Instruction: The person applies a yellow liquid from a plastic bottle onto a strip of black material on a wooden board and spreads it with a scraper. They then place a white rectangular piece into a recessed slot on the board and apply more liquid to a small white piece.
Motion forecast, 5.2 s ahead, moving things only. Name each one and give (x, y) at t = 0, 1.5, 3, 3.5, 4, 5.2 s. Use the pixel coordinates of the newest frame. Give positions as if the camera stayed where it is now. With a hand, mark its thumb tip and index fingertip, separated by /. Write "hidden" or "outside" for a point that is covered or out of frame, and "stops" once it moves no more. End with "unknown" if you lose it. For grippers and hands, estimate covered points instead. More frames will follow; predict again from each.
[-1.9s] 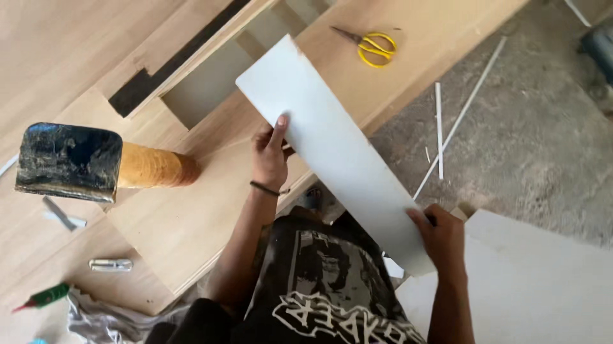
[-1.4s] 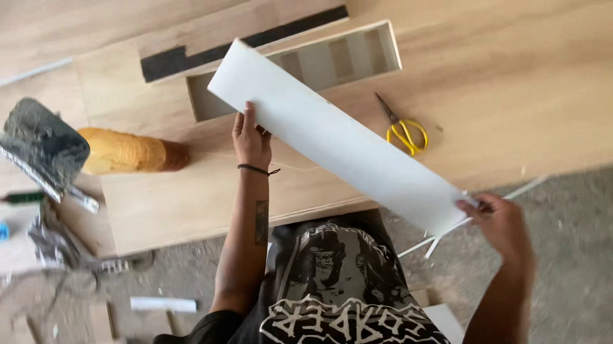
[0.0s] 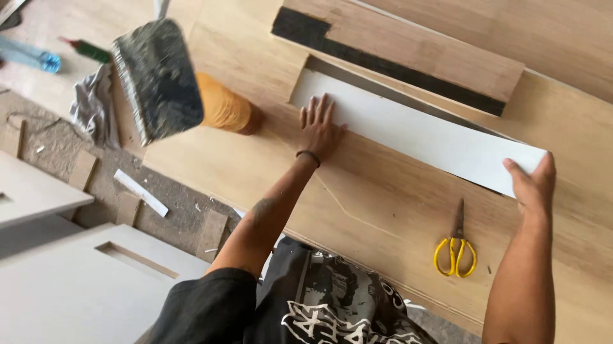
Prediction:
white rectangular laminate panel: (417, 131) (410, 130) (406, 124) (413, 128) (414, 132) (409, 127)
left hand: (346, 124)/(334, 101) (351, 138)/(356, 120) (331, 193)/(323, 172) (333, 118)/(319, 93) (331, 110)/(317, 82) (334, 112)/(325, 82)
right hand: (505, 160)/(530, 156) (423, 161)/(437, 155) (498, 165)/(538, 171) (500, 152)/(520, 155) (492, 155)/(521, 157) (516, 173)/(527, 187)

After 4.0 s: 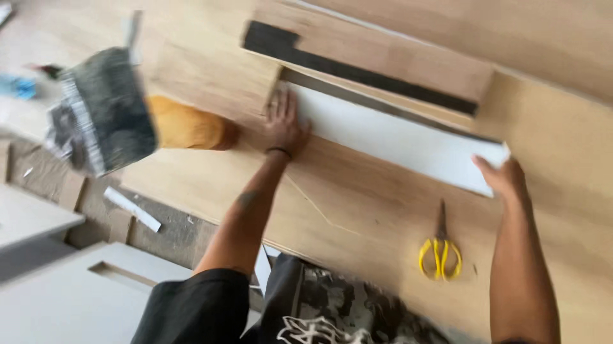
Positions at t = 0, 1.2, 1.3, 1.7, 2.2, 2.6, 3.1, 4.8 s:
left hand: (308, 119)/(293, 92) (310, 122)/(299, 93) (311, 121)/(301, 93) (310, 123)/(300, 95) (310, 121)/(299, 94) (312, 120)/(303, 97) (313, 122)/(307, 101) (307, 113)/(301, 105)
right hand: (472, 155)/(502, 156) (496, 173)/(507, 187) (495, 172)/(506, 189) (485, 175)/(500, 190) (482, 170)/(503, 184) (498, 156)/(514, 165) (426, 131)/(444, 135) unknown

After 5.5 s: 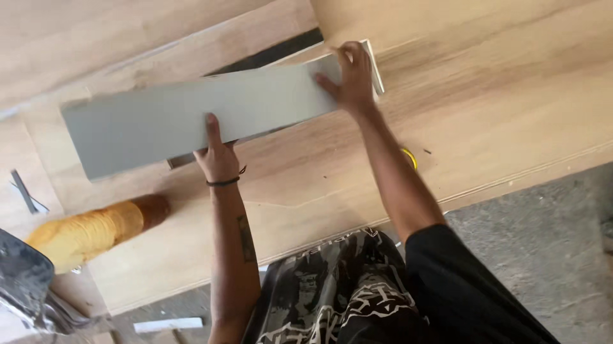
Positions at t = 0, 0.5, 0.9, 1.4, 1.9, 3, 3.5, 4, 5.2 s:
white rectangular laminate panel: (211, 117) (230, 111) (238, 106) (244, 106) (258, 106) (257, 112) (249, 113) (248, 110) (263, 108)
left hand: (210, 118)/(203, 119) (211, 118)/(209, 120) (207, 121)/(205, 125) (222, 115)/(220, 114) (235, 121)/(241, 127) (176, 173)/(167, 171) (178, 159)/(159, 160) (179, 155)/(169, 153) (244, 136)/(227, 119)
right hand: (315, 78)/(327, 61) (318, 121)/(324, 87) (330, 106)/(324, 88) (342, 107)/(336, 93) (329, 104)/(328, 88) (190, 153)/(161, 122) (186, 153)/(165, 119) (184, 147)/(166, 120) (310, 109)/(327, 73)

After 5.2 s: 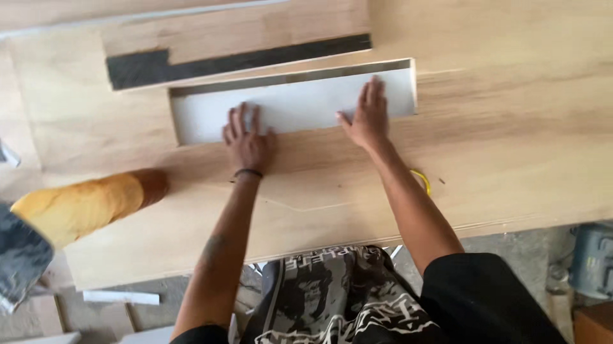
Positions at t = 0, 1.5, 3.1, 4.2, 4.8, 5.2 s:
white rectangular laminate panel: (295, 105) (299, 109) outside hidden hidden hidden
left hand: (266, 129)/(253, 107) (275, 126)/(257, 117) outside outside outside outside
right hand: (339, 115)/(366, 84) (293, 160)/(292, 136) outside outside outside outside

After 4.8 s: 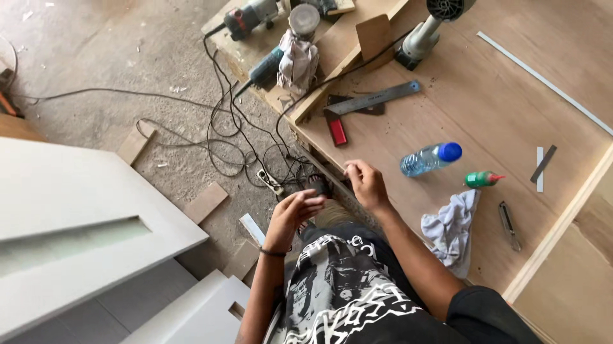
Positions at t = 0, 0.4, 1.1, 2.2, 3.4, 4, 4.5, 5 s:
short white edge-banding strip: hidden hidden outside outside (340, 83) (343, 104) stops
left hand: (301, 194)/(314, 188) (313, 154)/(310, 147) (315, 90)/(316, 93) (318, 91)/(321, 94) (321, 130)/(318, 138) (333, 264)/(332, 260) (364, 317)/(360, 313) (394, 321)/(389, 312)
right hand: (349, 164)/(344, 165) (336, 94)/(331, 93) outside outside (319, 200)/(323, 182) (356, 307)/(355, 301) outside outside

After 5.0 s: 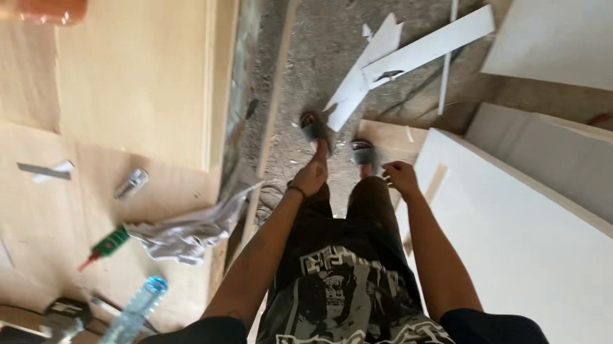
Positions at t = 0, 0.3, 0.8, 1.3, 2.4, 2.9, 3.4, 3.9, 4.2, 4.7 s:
white laminate offcut with a jagged hole: (428, 48) (428, 48) (428, 48) (396, 67) (392, 112) (437, 88) outside outside outside (459, 92)
long thin white edging strip: (447, 59) (447, 59) (447, 59) (447, 59) hidden (577, 134) outside outside stops
left hand: (326, 173)/(322, 171) (321, 135)/(318, 138) (342, 96)/(340, 99) (357, 82)/(358, 68) (353, 130)/(356, 132) (313, 144)/(314, 138) outside outside outside outside
right hand: (383, 167)/(383, 168) (376, 150)/(375, 151) (381, 108)/(384, 110) (365, 90)/(374, 91) (433, 119)/(398, 124) (473, 96)/(470, 79) (506, 30)/(513, 15) (543, 42)/(519, 43) unknown

